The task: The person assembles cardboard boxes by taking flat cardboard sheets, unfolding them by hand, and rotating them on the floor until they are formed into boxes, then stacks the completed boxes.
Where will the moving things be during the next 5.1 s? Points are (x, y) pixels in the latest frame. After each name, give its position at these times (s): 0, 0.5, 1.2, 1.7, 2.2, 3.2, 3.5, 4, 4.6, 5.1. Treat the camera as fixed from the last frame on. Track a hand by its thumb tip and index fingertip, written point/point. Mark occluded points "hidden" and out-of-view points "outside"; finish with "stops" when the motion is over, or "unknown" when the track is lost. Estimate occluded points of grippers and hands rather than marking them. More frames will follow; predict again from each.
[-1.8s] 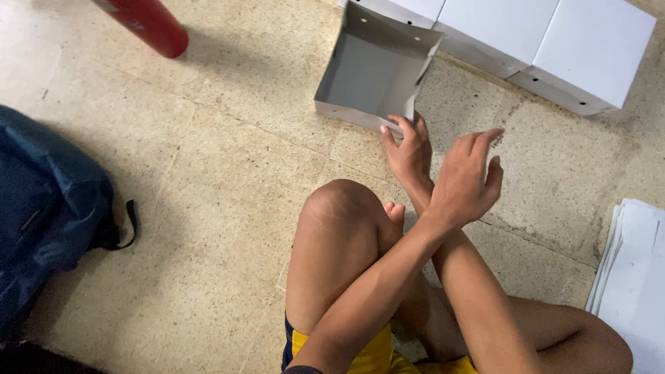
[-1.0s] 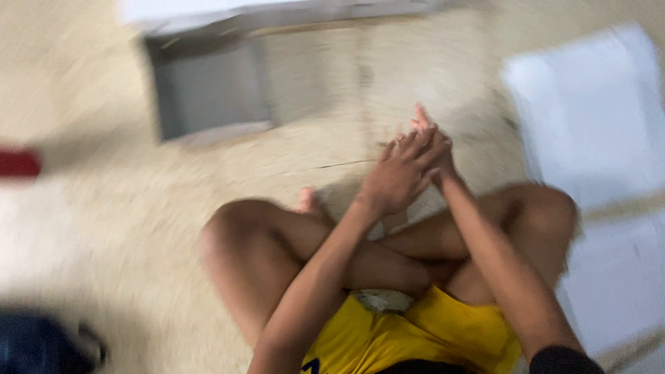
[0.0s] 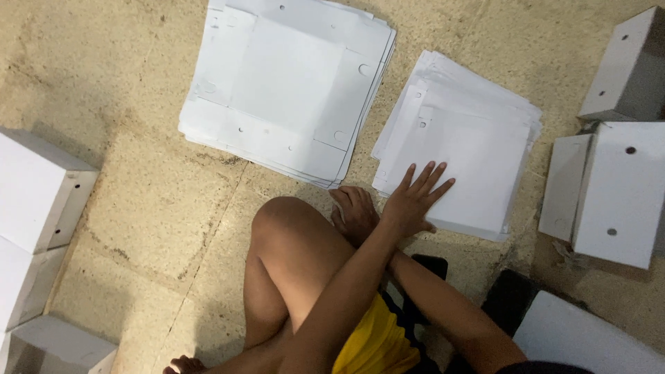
cardboard lid sheet: (465, 171) (476, 152) (496, 164) (160, 150) (137, 318) (102, 366) outside (99, 369) (93, 365) outside
left hand: (431, 229)/(451, 180) (442, 224)/(455, 200) (443, 205)/(458, 192) (213, 208)/(201, 195) (182, 306)/(185, 295) (172, 325)/(139, 323) (178, 305)/(120, 307) (218, 296)/(185, 274) (210, 300)/(209, 278) (197, 296)/(199, 292)
right hand: (334, 206)/(328, 189) (331, 200)/(327, 185) (336, 207)/(333, 191) (328, 205)/(331, 189) (348, 170)/(359, 178) (201, 274)/(197, 239) (192, 275)/(183, 252) (196, 277)/(191, 249) (202, 259)/(203, 246) (183, 282)/(173, 267)

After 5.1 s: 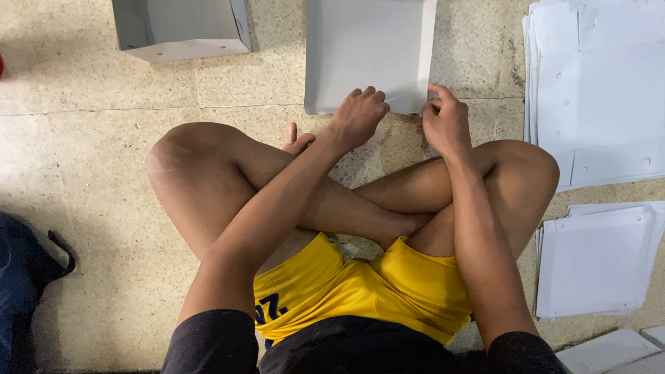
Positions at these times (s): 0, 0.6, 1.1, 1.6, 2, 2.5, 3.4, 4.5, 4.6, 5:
cardboard lid sheet: (370, 52) (368, 42) (372, 54) (375, 48) (373, 59) (365, 63) (372, 50) (382, 33) stops
left hand: (372, 113)/(375, 113) (379, 104)/(386, 90) (313, 79)/(307, 63) (357, 110)/(349, 58) (357, 124)/(343, 61) (367, 124)/(378, 76) (337, 102)/(341, 97) (324, 81)/(330, 81) stops
right hand: (429, 105)/(430, 86) (413, 102)/(416, 101) (415, 101)/(422, 97) (423, 116)/(432, 89) (416, 124)/(433, 82) (409, 126)/(406, 105) (426, 109)/(439, 83) (427, 96)/(424, 95) stops

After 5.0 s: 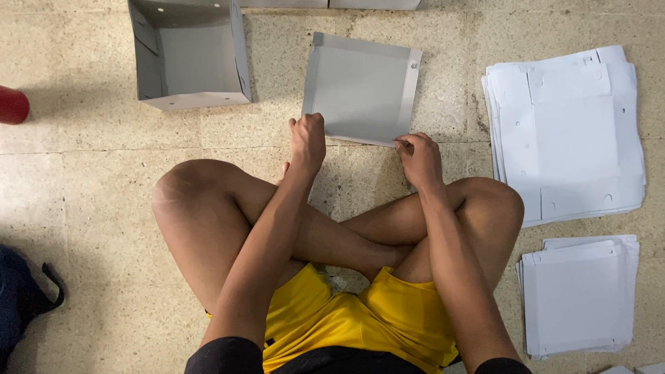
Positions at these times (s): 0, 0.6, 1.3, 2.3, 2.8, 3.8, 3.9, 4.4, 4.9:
cardboard lid sheet: (362, 90) (362, 84) (358, 88) (361, 93) (367, 101) (359, 102) (358, 102) (348, 86) (344, 89)
left hand: (312, 128)/(318, 130) (322, 132)/(318, 114) (341, 153)/(335, 130) (339, 140)/(340, 142) (350, 146)/(346, 145) (342, 150)/(345, 144) (342, 148)/(344, 138) (322, 132)/(324, 122) (346, 144)/(340, 140)
right hand: (399, 142)/(398, 141) (395, 142)/(408, 131) (367, 166)/(366, 138) (369, 150)/(370, 141) (376, 149)/(373, 142) (369, 155)/(366, 151) (371, 150)/(366, 147) (403, 142)/(393, 127) (377, 138)/(394, 114)

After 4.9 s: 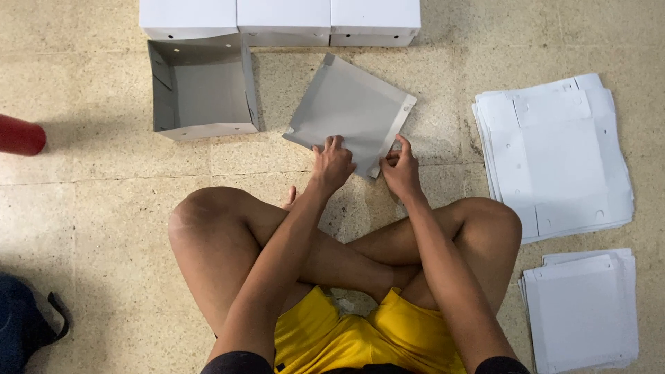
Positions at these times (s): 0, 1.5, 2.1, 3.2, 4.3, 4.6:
cardboard lid sheet: (350, 115) (355, 124) (354, 124) (362, 128) stops
left hand: (352, 167)/(346, 163) (318, 175)/(320, 157) (316, 169)/(320, 170) (315, 166)/(319, 160) (320, 179)/(319, 172) (324, 174)/(319, 170)
right hand: (383, 160)/(398, 137) (410, 184)/(410, 169) (406, 172)/(407, 155) (405, 175)/(406, 173) (394, 182)/(400, 175) (394, 174)/(402, 175)

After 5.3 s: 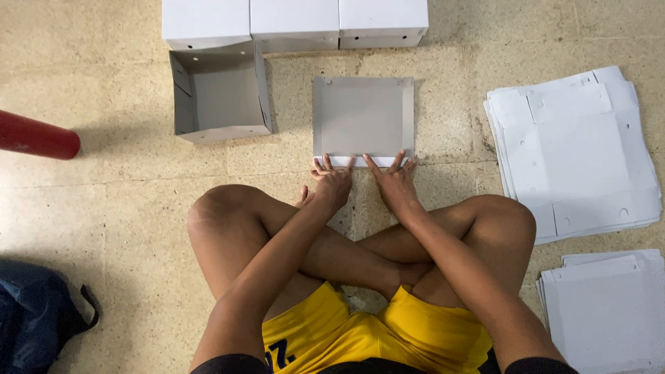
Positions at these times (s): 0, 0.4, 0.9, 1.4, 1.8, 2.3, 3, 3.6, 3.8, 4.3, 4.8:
cardboard lid sheet: (364, 123) (360, 126) (361, 119) (362, 118) (362, 119) (359, 119) (360, 123) (361, 126) (363, 128) (354, 117) (353, 113)
left hand: (342, 183)/(350, 158) (341, 185)/(351, 158) (346, 181)/(354, 153) (353, 189)/(351, 155) (352, 191)/(350, 156) (340, 179)/(346, 147) (339, 171)/(343, 172) (334, 177)/(337, 169) (337, 188)/(338, 169) (322, 166)/(326, 162) (325, 160)/(330, 160)
right hand: (385, 180)/(367, 154) (381, 179)/(364, 157) (381, 178)/(371, 150) (363, 182)/(362, 154) (352, 186)/(357, 159) (374, 172)/(378, 144) (387, 168)/(373, 153) (401, 165)/(410, 150) (410, 165)/(411, 153) (389, 166)/(392, 151) (388, 160)/(399, 135)

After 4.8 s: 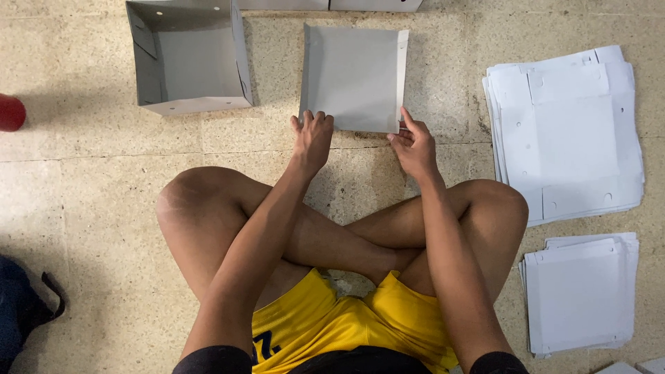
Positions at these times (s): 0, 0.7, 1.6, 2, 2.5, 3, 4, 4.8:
cardboard lid sheet: (354, 79) (360, 75) (366, 72) (370, 73) (372, 72) (375, 76) (354, 98) (352, 99)
left hand: (321, 132)/(326, 132) (331, 122)/(316, 107) (330, 117)/(307, 108) (332, 125)/(322, 111) (327, 110)/(322, 97) (320, 114)/(323, 112) (383, 147)/(387, 142) (382, 151)/(383, 145)
right hand: (392, 136)/(405, 107) (409, 121)/(412, 111) (420, 116)/(417, 114) (417, 116)/(419, 109) (412, 115)/(421, 102) (408, 117)/(419, 104) (392, 147)/(395, 145) (393, 146)/(389, 147)

